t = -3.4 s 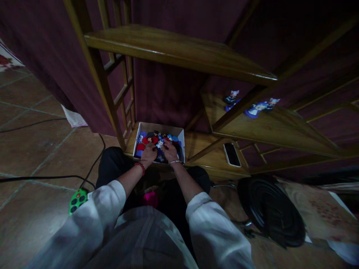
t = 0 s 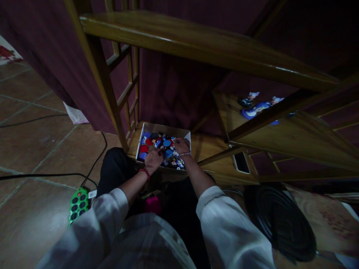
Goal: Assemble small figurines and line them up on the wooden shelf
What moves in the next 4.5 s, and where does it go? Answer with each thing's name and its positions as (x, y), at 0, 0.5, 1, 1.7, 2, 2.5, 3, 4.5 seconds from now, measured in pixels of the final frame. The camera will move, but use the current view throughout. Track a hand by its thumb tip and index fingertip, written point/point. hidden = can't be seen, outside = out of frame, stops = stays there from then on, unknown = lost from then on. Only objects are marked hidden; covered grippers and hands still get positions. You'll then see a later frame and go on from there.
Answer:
right hand: (176, 142)/(175, 141) (163, 138)/(165, 137) (166, 136)/(166, 139) (174, 138)/(172, 135) (178, 151)/(175, 148) (175, 154)/(173, 147) (175, 150)/(175, 144) (174, 147)/(171, 141)

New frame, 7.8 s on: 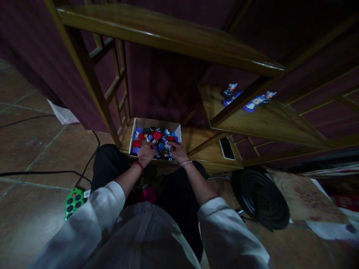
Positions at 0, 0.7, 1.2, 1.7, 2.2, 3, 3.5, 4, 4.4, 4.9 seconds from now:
right hand: (171, 147)/(166, 144) (173, 154)/(167, 150) (172, 152)/(168, 148) (169, 149)/(168, 146) (170, 150)/(166, 145) (170, 149)/(165, 144) (174, 145)/(169, 141) (174, 152)/(168, 151) (174, 154)/(168, 152) (174, 149)/(172, 148)

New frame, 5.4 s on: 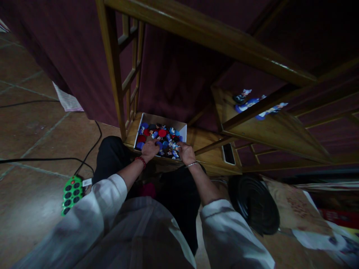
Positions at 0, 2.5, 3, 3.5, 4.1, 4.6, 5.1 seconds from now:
small white and purple figurine: hidden (160, 149) (164, 146) (166, 145) (169, 144) stops
right hand: (180, 149)/(176, 145) (160, 153)/(160, 150) (165, 149)/(164, 143) (167, 147)/(168, 141) (169, 145)/(171, 141) (171, 144)/(173, 140) (168, 144)/(170, 138)

